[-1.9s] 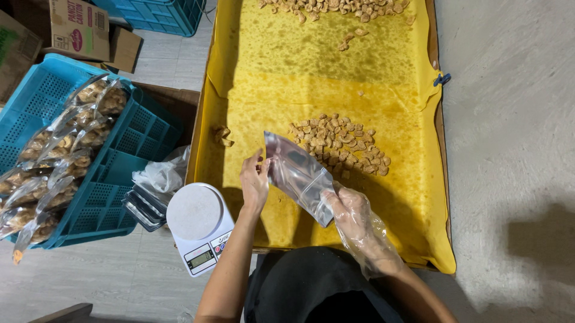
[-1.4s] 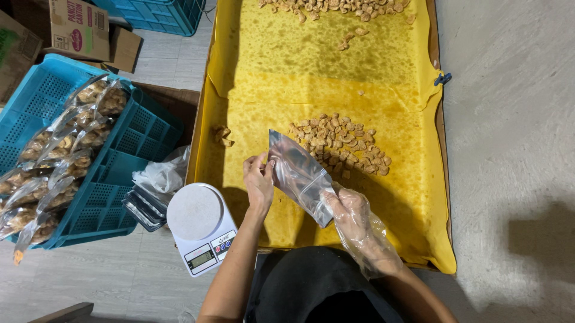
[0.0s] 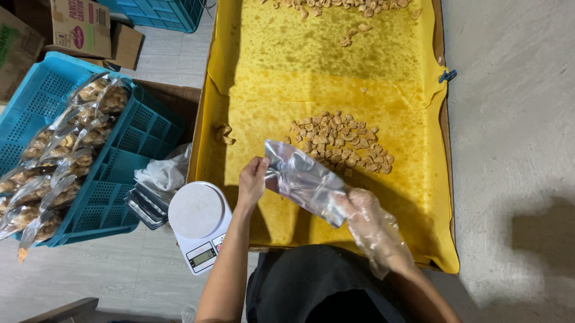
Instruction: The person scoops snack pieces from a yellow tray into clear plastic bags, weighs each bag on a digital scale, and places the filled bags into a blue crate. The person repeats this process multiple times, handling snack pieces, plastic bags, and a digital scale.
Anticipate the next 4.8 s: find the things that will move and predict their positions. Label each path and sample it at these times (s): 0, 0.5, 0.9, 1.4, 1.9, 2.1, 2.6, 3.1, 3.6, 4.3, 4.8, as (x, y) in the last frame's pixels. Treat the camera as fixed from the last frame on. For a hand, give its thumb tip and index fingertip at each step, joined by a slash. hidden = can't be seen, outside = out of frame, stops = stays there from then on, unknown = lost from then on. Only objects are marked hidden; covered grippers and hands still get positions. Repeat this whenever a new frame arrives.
clear and silver plastic pouch: (305, 181) (320, 182) (288, 198) (258, 197) (268, 196) (288, 192) (270, 197) (269, 195) (287, 196) (278, 196) (255, 196)
golden snack pieces: (341, 142) (341, 142) (341, 142) (337, 163) (312, 164) (307, 166) (341, 141) (341, 141) (341, 141) (341, 141) (326, 149)
left hand: (264, 159)/(269, 167) (281, 187)/(285, 180) (265, 208)/(280, 188) (243, 216)/(246, 182) (259, 212)/(260, 180) (288, 207)/(280, 181) (273, 211)/(263, 186) (266, 209)/(255, 185) (285, 211)/(276, 184) (273, 212)/(267, 186) (251, 213)/(243, 186)
right hand: (338, 199)/(329, 202) (326, 187)/(323, 184) (306, 204)/(296, 183) (316, 172)/(302, 152) (310, 171)/(310, 162) (308, 185)/(307, 174) (276, 203)/(270, 190) (351, 185)/(355, 165) (364, 181)/(358, 170) (322, 171)/(317, 157) (326, 174)/(322, 153)

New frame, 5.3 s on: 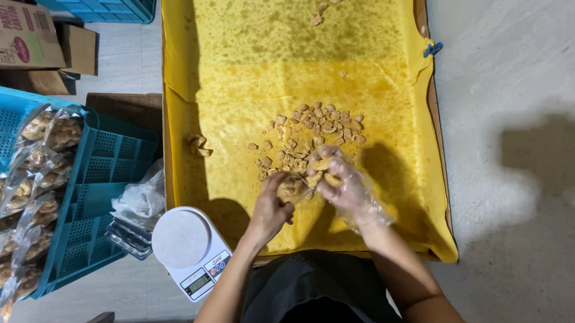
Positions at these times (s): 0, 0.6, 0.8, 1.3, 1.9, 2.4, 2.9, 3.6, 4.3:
clear and silver plastic pouch: (292, 188) (296, 210) (285, 218) (290, 223) (295, 225) (302, 203) (328, 180) (326, 179) (283, 209)
golden snack pieces: (322, 171) (315, 161) (315, 161) (324, 173) (321, 173) (339, 155) (350, 165) (329, 160) (329, 160)
left hand: (288, 206)/(287, 174) (282, 227)/(286, 197) (275, 230)/(276, 201) (280, 238)/(280, 208) (284, 244)/(285, 212) (296, 221)/(297, 187) (335, 194)/(325, 163) (328, 190)/(325, 163) (270, 220)/(277, 195)
right hand: (327, 173)/(319, 159) (349, 162)/(345, 149) (341, 166)/(341, 139) (327, 169)/(318, 145) (308, 175)/(312, 155) (339, 147)/(333, 143) (343, 163)/(340, 154) (343, 162)/(337, 155) (365, 180)/(379, 157)

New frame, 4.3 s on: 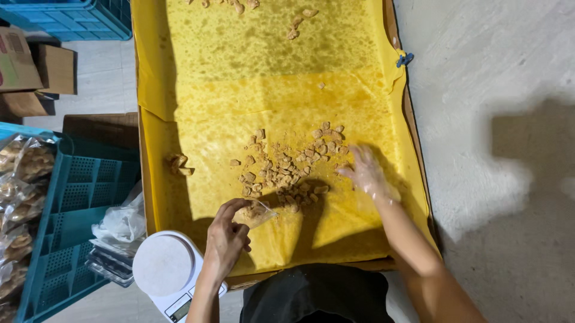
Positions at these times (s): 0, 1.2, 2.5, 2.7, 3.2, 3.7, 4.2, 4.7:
clear and silver plastic pouch: (255, 214) (264, 198) (248, 221) (247, 222) (248, 222) (279, 192) (281, 191) (264, 201)
golden snack pieces: (289, 166) (298, 165) (279, 144) (284, 146) (293, 149) (285, 177) (285, 148) (285, 148)
left hand: (243, 226)/(248, 199) (259, 220)/(256, 184) (238, 238)/(239, 211) (237, 241)/(237, 211) (242, 239)/(240, 210) (280, 203)/(272, 177) (274, 202)/(274, 179) (261, 216)/(256, 188)
right hand: (340, 172)/(352, 147) (304, 156)/(303, 152) (290, 181)/(288, 150) (282, 173)/(277, 142) (279, 159)/(279, 145) (290, 162)/(279, 158) (379, 163)/(363, 136) (324, 176)/(317, 148)

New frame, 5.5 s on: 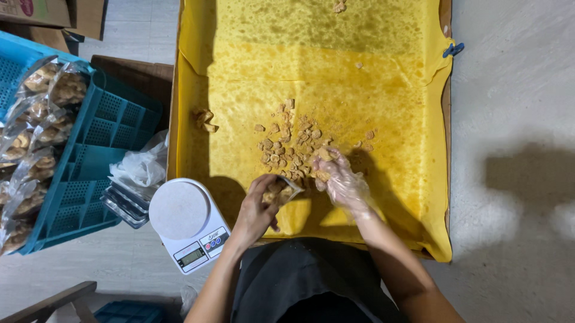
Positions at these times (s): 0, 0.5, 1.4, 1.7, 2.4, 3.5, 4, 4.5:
clear and silver plastic pouch: (281, 192) (291, 189) (256, 197) (165, 212) (144, 214) (158, 218) (173, 207) (231, 138)
golden snack pieces: (322, 163) (290, 166) stops
left hand: (276, 205)/(276, 176) (284, 200)/(289, 179) (236, 205)/(245, 183) (134, 240)/(132, 201) (119, 241)/(110, 216) (101, 260)/(77, 233) (172, 217)/(151, 200) (187, 112)/(178, 121)
right hand: (321, 164)/(322, 151) (313, 190)/(304, 181) (348, 181)/(347, 172) (342, 172)/(341, 166) (315, 135)/(318, 132) (159, 205)/(131, 207) (330, 147)/(326, 133) (292, 165)/(279, 161)

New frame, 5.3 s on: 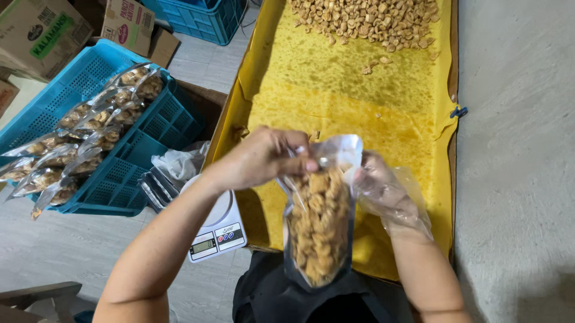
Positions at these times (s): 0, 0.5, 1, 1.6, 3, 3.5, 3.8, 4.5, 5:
clear and silver plastic pouch: (319, 214) (326, 217) (330, 220) (321, 218) (11, 44) (105, 82) (88, 74) stops
clear and silver plastic pouch: hidden hidden hidden hidden hidden hidden hidden (195, 197) (155, 201)
left hand: (314, 169)/(306, 170) (318, 191)/(316, 191) (323, 175)/(321, 180) (336, 172)/(333, 163) (51, 93)/(55, 66) (127, 110)/(131, 90) (122, 102)/(117, 101) (183, 205)/(185, 204) (136, 208)/(133, 214)
right hand: (347, 176)/(327, 157) (336, 191)/(326, 171) (333, 182)/(323, 176) (337, 171)/(329, 165) (315, 174)/(310, 168) (345, 204)/(343, 199) (336, 200)/(329, 192) (324, 188)/(323, 186) (332, 187)/(331, 184)

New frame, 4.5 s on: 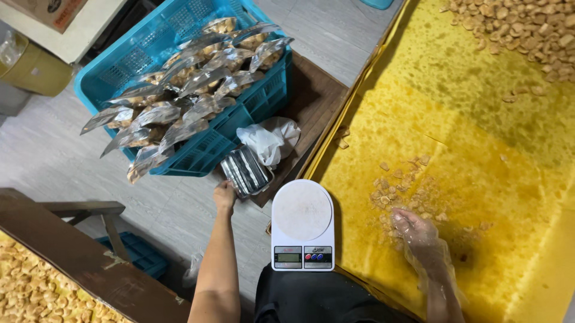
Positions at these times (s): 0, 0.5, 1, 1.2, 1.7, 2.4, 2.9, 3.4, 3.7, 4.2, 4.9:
clear and silver plastic pouch: (244, 172) (206, 172) (194, 165) (173, 162) (364, 185) (387, 183) (394, 185) (387, 214) (388, 217) (377, 213) (428, 225)
left hand: (231, 179)/(233, 177) (188, 176)/(182, 179) (183, 161)/(176, 164) (173, 169)/(179, 168) (372, 222)/(367, 221) (370, 218)/(380, 206) (375, 222)/(377, 188) (342, 189)/(340, 181) (346, 179)/(341, 178) (342, 176)/(340, 169) (373, 204)/(376, 195)
right hand: (399, 219)/(395, 212) (409, 221)/(406, 213) (432, 244)/(431, 237) (447, 247)/(446, 237) (383, 215)/(376, 225) (384, 212)/(378, 214) (391, 213)/(405, 197) (431, 255)/(433, 244) (431, 265)/(438, 248) (416, 261)/(410, 272) (445, 247)/(434, 234)

